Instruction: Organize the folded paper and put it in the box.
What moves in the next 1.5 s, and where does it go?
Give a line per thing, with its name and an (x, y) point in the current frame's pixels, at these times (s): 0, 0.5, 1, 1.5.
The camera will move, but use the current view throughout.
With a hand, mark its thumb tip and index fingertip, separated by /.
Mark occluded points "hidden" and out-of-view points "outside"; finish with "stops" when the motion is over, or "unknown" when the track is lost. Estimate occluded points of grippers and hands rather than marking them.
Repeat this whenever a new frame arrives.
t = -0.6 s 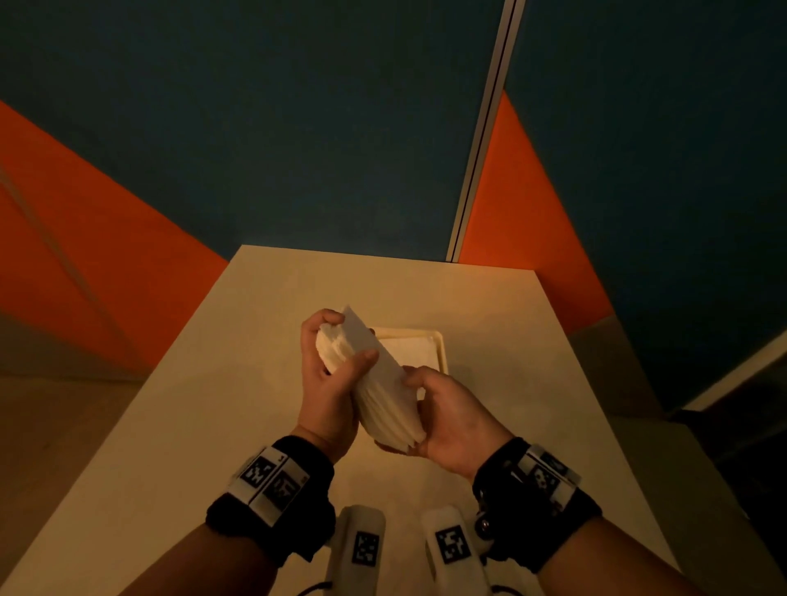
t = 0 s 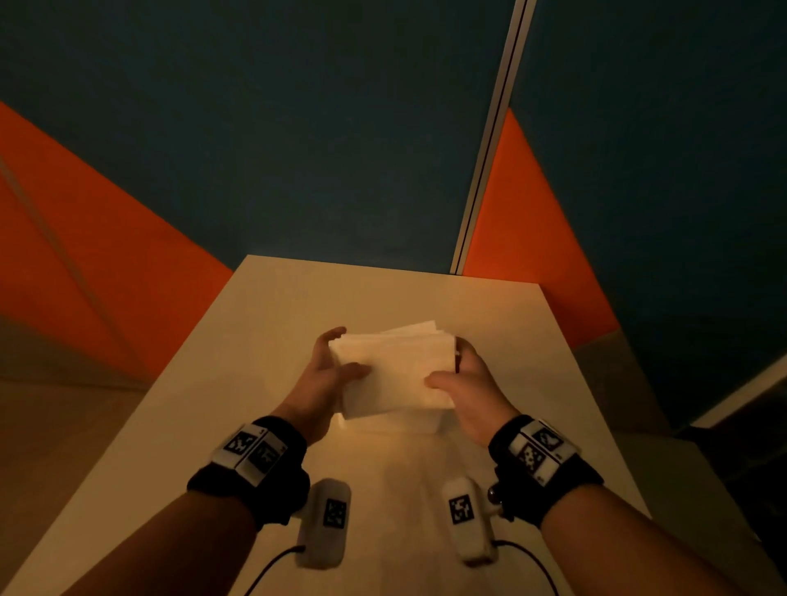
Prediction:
left hand: (374, 367)/(350, 331) (370, 367)/(349, 329) (375, 370)/(359, 349) (376, 379)/(378, 351)
right hand: (423, 382)/(433, 339) (433, 381)/(440, 340) (425, 370)/(431, 354) (421, 378)/(416, 366)

